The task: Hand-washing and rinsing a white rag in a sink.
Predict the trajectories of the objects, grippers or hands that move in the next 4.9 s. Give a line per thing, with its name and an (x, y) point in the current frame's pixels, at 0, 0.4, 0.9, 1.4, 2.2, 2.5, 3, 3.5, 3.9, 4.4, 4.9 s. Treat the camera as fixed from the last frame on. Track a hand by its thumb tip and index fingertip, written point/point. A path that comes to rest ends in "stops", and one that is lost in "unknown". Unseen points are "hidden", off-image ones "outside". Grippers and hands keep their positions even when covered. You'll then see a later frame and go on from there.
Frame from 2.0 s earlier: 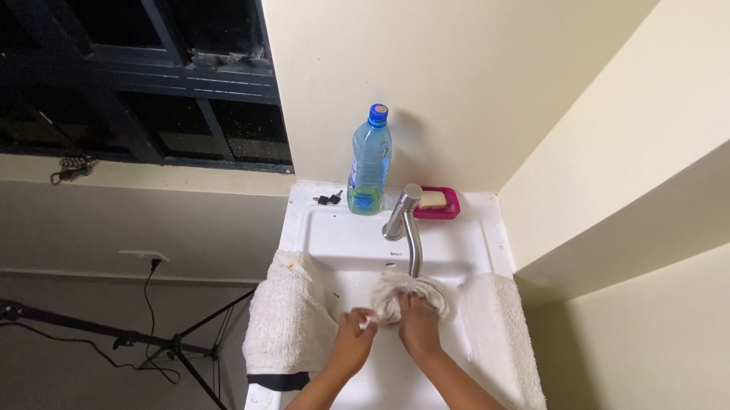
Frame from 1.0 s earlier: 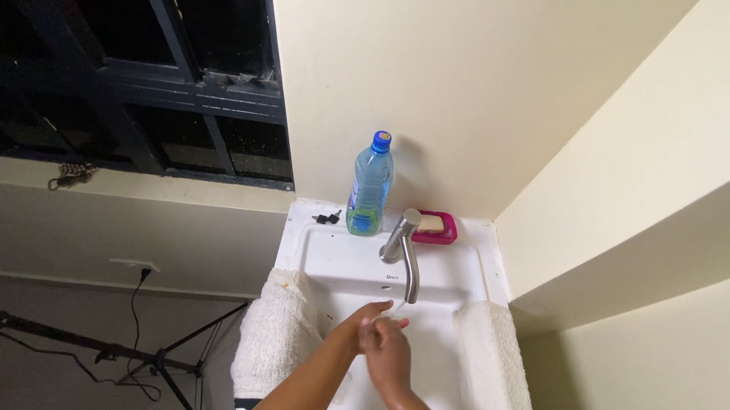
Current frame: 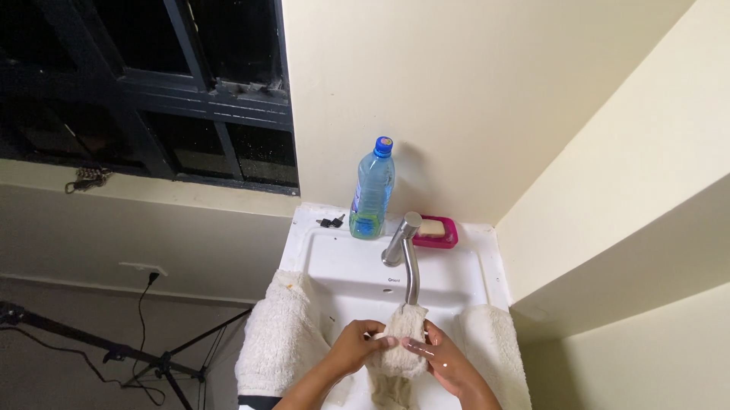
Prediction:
white rag: (398, 351) (407, 332) (426, 298) (388, 348) (385, 341) stops
left hand: (395, 344)/(386, 349) (372, 312)/(369, 316) (373, 281)/(385, 259) (380, 310)/(380, 304) (384, 297)/(388, 306) (395, 272)/(386, 270) (439, 223)/(423, 227) (427, 219)/(427, 218) (428, 218)/(425, 219) (429, 216)/(425, 219) (431, 226)/(426, 223)
right hand: (404, 340)/(406, 321) (455, 308)/(451, 289) (470, 314)/(469, 263) (421, 317)/(423, 312) (427, 301)/(420, 315) (438, 299)/(437, 300) (416, 300)/(401, 302) (400, 302)/(400, 305) (393, 293)/(396, 309) (397, 300)/(403, 311) (398, 290)/(406, 307)

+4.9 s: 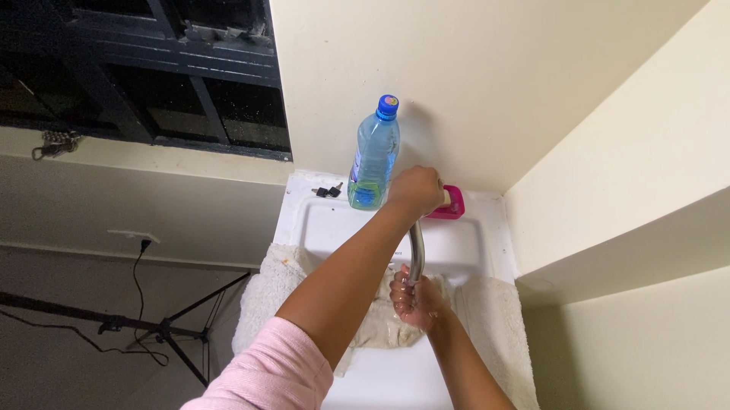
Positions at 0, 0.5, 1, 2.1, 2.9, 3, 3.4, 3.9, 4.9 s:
left hand: (441, 198)/(435, 194) (440, 192)/(434, 192) (437, 183)/(434, 186) stops
right hand: (403, 266)/(412, 284) (405, 259)/(413, 277) (408, 255)/(411, 269) (408, 258)/(408, 269) (398, 272)/(401, 286) (401, 276)/(398, 286) (404, 272)/(409, 286) (402, 270)/(406, 285) (416, 286)/(413, 287)

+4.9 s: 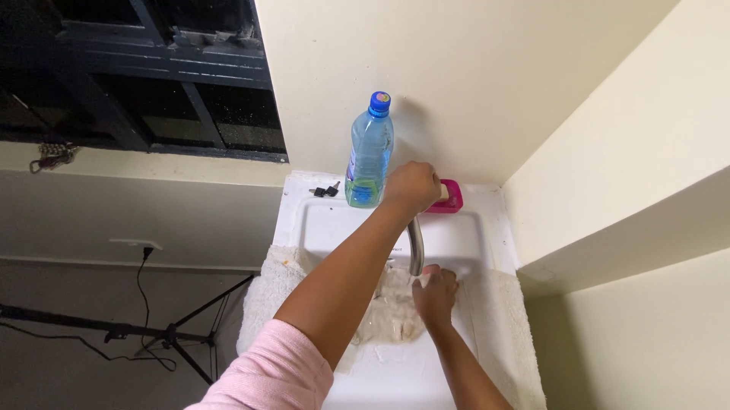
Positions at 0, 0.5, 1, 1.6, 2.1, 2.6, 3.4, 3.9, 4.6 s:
white rag: (394, 307) (398, 320) (381, 306) (394, 306) (381, 294) (403, 297) (392, 323) stops
left hand: (433, 178)/(429, 183) (399, 272)/(396, 253) (378, 266)/(398, 284) (386, 269)/(379, 266) (374, 267)/(386, 271) (398, 260)/(391, 258) (446, 189)/(440, 173) (441, 181)/(427, 191) (433, 188)/(425, 193)
right hand: (417, 279)/(414, 281) (402, 298)/(408, 288) (369, 293)/(377, 296) (420, 309)/(415, 301) (384, 288)/(383, 282) (461, 250)/(456, 269) (422, 257)/(410, 262) (402, 251)/(404, 259) (405, 262)/(405, 266)

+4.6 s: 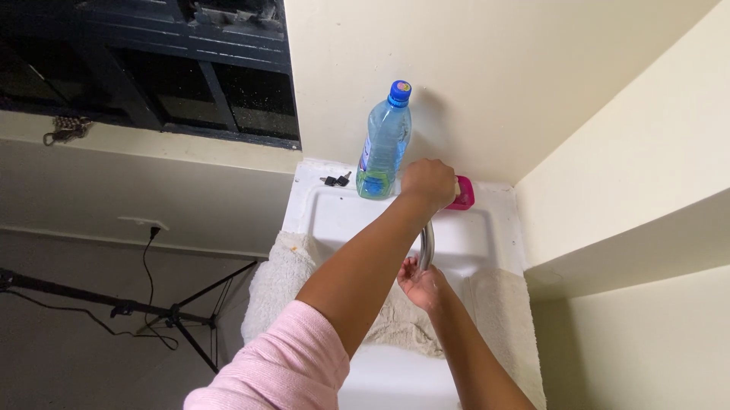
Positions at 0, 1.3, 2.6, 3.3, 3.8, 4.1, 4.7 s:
white rag: (401, 320) (403, 304) (399, 290) (408, 298) (424, 291) (416, 288) (402, 309)
right hand: (414, 258)/(414, 262) (428, 272)/(441, 262) (385, 315)/(395, 285) (419, 281)/(421, 270) (373, 308)/(395, 273) (394, 292)/(405, 279) (385, 271)/(379, 266)

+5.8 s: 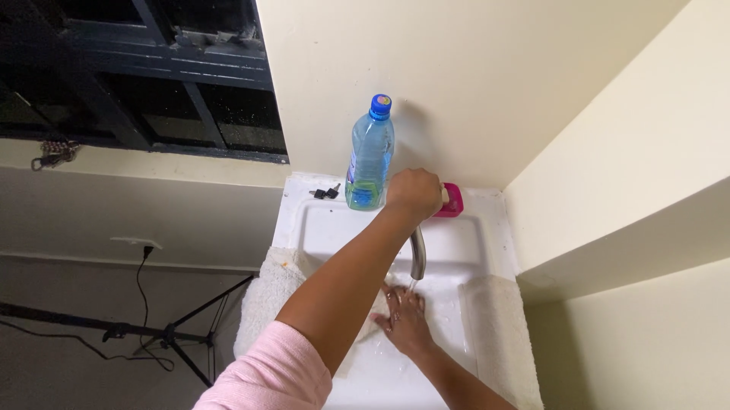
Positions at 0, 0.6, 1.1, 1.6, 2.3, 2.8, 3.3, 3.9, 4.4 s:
white rag: (383, 302) (397, 308) (389, 304) (391, 300) (415, 318) (454, 266) (419, 303) (403, 293) (396, 280)
left hand: (439, 192)/(427, 198) (439, 194)/(429, 199) (443, 189)/(429, 194) (369, 319)/(360, 294) (367, 297)/(356, 290) (416, 316)/(408, 287) (421, 294)/(427, 266) (376, 339)/(373, 276) (411, 251)/(384, 243)
right hand: (377, 306)/(391, 272) (395, 294)/(409, 278) (377, 331)/(380, 292) (414, 283)/(429, 275) (432, 296)/(443, 288) (499, 242)/(497, 241) (402, 337)/(427, 292) (417, 306)/(414, 263) (399, 290)/(399, 257)

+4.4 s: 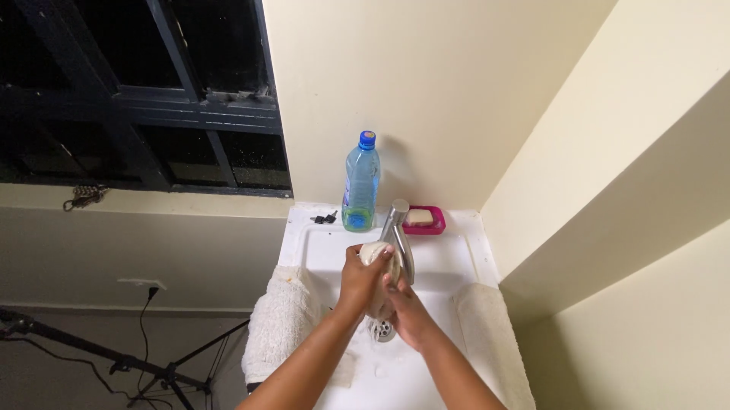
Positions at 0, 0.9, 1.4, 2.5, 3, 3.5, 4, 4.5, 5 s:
white rag: (381, 277) (383, 276) (373, 266) (377, 268) (358, 278) (361, 283) (365, 288) (367, 294) (405, 296)
left hand: (392, 250)/(371, 250) (391, 256)/(412, 222) (381, 269)/(373, 256) (391, 217)/(412, 180) (366, 250)/(372, 251) (348, 264)/(349, 263) (367, 249)/(365, 264) (343, 274)/(356, 269) (377, 296)/(383, 263)
right hand: (380, 279)/(384, 259) (375, 275)/(367, 276) (360, 292)/(366, 292) (370, 266)/(364, 273) (349, 288)/(352, 291) (353, 293)/(366, 283) (355, 304)/(371, 287) (398, 284)/(384, 290) (415, 262)/(409, 270)

